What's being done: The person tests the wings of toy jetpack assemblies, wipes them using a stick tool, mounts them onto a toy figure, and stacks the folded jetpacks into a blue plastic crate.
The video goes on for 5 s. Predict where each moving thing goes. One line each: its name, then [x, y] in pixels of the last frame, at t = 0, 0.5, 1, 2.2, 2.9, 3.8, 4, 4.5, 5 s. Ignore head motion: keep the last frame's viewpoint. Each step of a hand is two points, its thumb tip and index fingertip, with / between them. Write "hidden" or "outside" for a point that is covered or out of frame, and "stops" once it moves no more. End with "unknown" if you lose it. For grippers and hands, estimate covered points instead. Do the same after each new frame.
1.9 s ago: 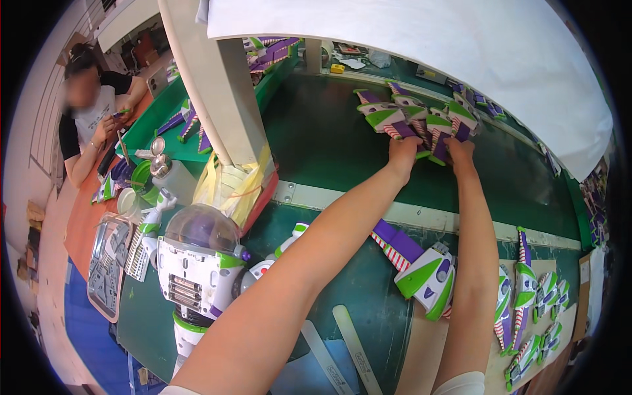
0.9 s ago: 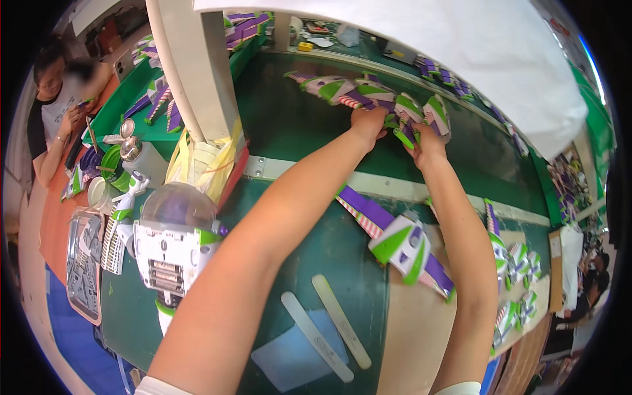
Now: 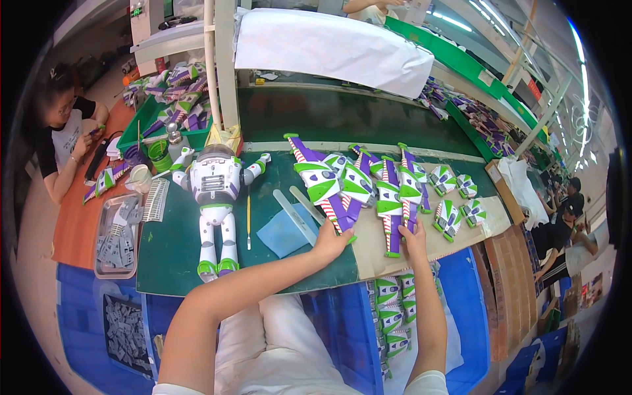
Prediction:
toy jetpack with purple wings: [318, 182] [311, 224] [217, 247] [184, 277] [181, 242] [197, 278] [198, 283] stops
pale yellow flat stick file: [307, 204] [307, 204] [307, 204] [307, 204] [307, 204] [309, 195] [288, 199] [243, 262] [265, 253]
left hand: [352, 231]/[343, 216] [258, 282]/[266, 278] [146, 243]/[162, 261] [150, 236]/[170, 243] [138, 242]/[161, 248] [178, 274]/[176, 262] [188, 282]/[182, 265] [198, 295]/[187, 272] [200, 297]/[189, 274]
right hand: [401, 228]/[413, 217] [390, 180]/[393, 167] [294, 216]/[287, 213] [186, 294]/[185, 265] [179, 251]/[190, 214] [310, 199]/[317, 188] [279, 209]/[284, 199] [232, 274]/[221, 260] [241, 272]/[233, 259]

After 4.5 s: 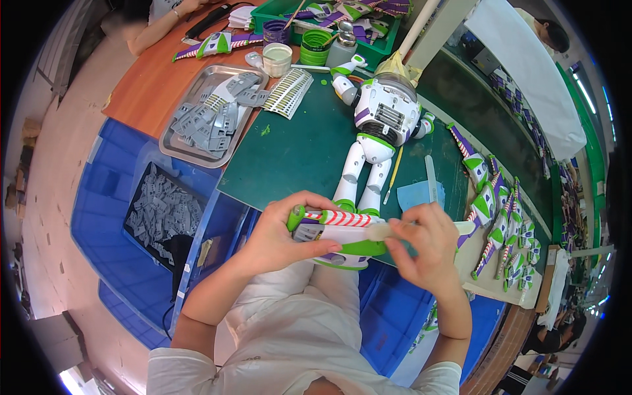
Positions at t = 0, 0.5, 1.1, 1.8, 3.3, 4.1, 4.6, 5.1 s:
toy jetpack with purple wings: [341, 235] [342, 238] [342, 240] [372, 160] [392, 104] [400, 108] [408, 189] [428, 297]
pale yellow flat stick file: [405, 230] [423, 230] [419, 240] [446, 198] stops
Buzz Lightyear toy figure: [386, 116] [386, 116] [386, 116] [386, 116] [383, 137] [400, 126] stops
left hand: [337, 247]/[334, 211] [336, 249]/[334, 214] [338, 260]/[338, 224] [336, 157]/[344, 146] [324, 89]/[337, 85] [386, 103]/[380, 83] [401, 215]/[389, 158] [409, 312]/[420, 269]
right hand: [389, 240]/[398, 224] [394, 238]/[402, 225] [395, 254]/[407, 236] [386, 181]/[408, 148] [402, 85]/[407, 78] [441, 125]/[433, 108] [430, 201]/[447, 182] [440, 307]/[459, 299]

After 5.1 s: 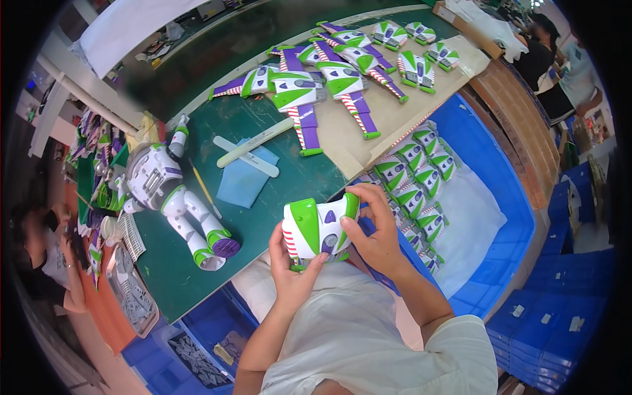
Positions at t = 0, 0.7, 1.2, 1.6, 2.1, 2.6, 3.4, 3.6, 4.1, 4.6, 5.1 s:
toy jetpack with purple wings: [319, 229] [303, 239] [289, 245] [283, 250] [258, 301] [234, 348] [455, 204] [449, 195] [438, 196] [438, 196] hidden
toy jetpack with purple wings: [295, 91] [295, 91] [295, 91] [295, 91] [295, 91] [295, 91] [295, 91] [295, 91] [295, 91] [286, 91] [269, 108]
left hand: [327, 255]/[286, 220] [308, 262]/[276, 229] [295, 266]/[270, 235] [291, 269]/[263, 238] [320, 286]/[293, 248] [320, 274]/[306, 249] [320, 265]/[321, 256] [321, 262]/[321, 254] [314, 245]/[307, 230] [327, 132]/[313, 128] [300, 160]/[296, 137]
right hand: [342, 221]/[350, 191] [321, 211]/[328, 205] [312, 224]/[307, 211] [305, 220]/[302, 211] [321, 283]/[291, 255] [328, 288]/[307, 248] [466, 201]/[460, 207] [461, 196]/[458, 205] [451, 218]/[455, 228] [447, 207]/[453, 204] [408, 174]/[409, 161]

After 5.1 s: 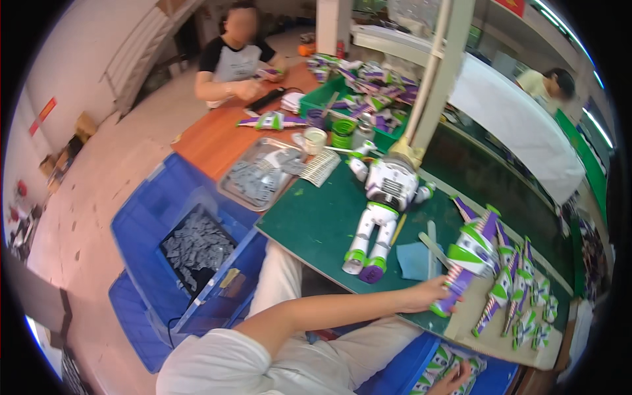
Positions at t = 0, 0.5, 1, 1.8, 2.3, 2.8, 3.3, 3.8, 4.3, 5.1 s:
toy jetpack with purple wings: [472, 254] [390, 293] [396, 288] [401, 278] [404, 278] [403, 278] [407, 284] [398, 285] [372, 283] [342, 301]
pale yellow flat stick file: [434, 249] [434, 249] [446, 294] [396, 339] [391, 331] [393, 328] [456, 247] [461, 249] stops
left hand: [450, 296]/[460, 283] [368, 327]/[372, 320] [374, 328]/[378, 316] [377, 306]/[386, 319] [379, 305]/[384, 319] [379, 306]/[386, 319] [388, 311]/[382, 324] [330, 285]/[325, 293] [306, 241]/[296, 256] [294, 268]/[343, 268]
right hand: [459, 366]/[467, 361] [434, 246]/[436, 240] [464, 259]/[466, 264] [388, 332]/[390, 313] [384, 335]/[391, 314] [388, 332]/[391, 313] [458, 250]/[464, 233] [468, 258]/[462, 275] [437, 279]/[427, 289] [341, 315]/[353, 298]

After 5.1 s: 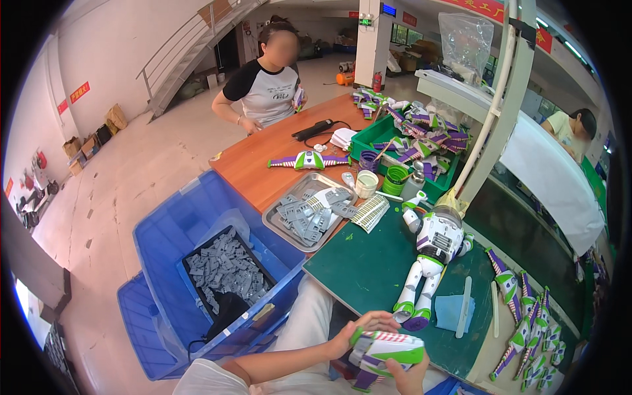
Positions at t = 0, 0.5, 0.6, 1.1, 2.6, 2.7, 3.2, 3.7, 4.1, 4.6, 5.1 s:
toy jetpack with purple wings: [388, 351] [356, 353] [351, 354] [352, 361] [350, 361] [351, 362] [361, 361] [438, 261] [437, 235] stops
Buzz Lightyear toy figure: [439, 239] [439, 239] [439, 239] [439, 239] [439, 239] [439, 239] [439, 239] [439, 239] [439, 239] [430, 250] [430, 247]
left hand: [352, 319]/[393, 319] [337, 317]/[365, 332] [338, 321]/[359, 338] [344, 340]/[353, 352] [347, 342]/[349, 352] [347, 342]/[350, 352] [345, 349]/[354, 355] [417, 268]/[421, 263] [416, 238]/[417, 240] [426, 224]/[425, 223] [429, 225]/[427, 222]
right hand: [384, 363]/[396, 347] [348, 363]/[361, 350] [344, 363]/[356, 352] [361, 359]/[358, 353] [356, 356]/[358, 354] [357, 356]/[358, 354] [363, 364]/[389, 353] [431, 282]/[462, 245] [444, 228]/[448, 208] [451, 223]/[456, 210] [453, 216]/[452, 209]

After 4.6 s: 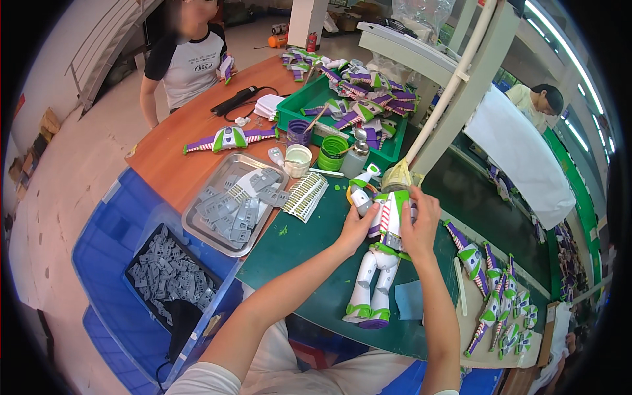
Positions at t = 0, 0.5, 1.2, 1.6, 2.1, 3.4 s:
toy jetpack with purple wings: [393, 219] [395, 219] [396, 215] [395, 213] [406, 218] [405, 369]
left hand: [375, 204]/[373, 200] [379, 205]/[376, 200] [363, 204]/[367, 198] [324, 149]/[333, 148] [392, 214]/[399, 198] [407, 369]/[430, 323]
right hand: [407, 206]/[412, 190] [409, 196]/[407, 187] [408, 193]/[407, 188] [405, 194]/[404, 190] [413, 194]/[412, 188] [397, 380]/[407, 364]

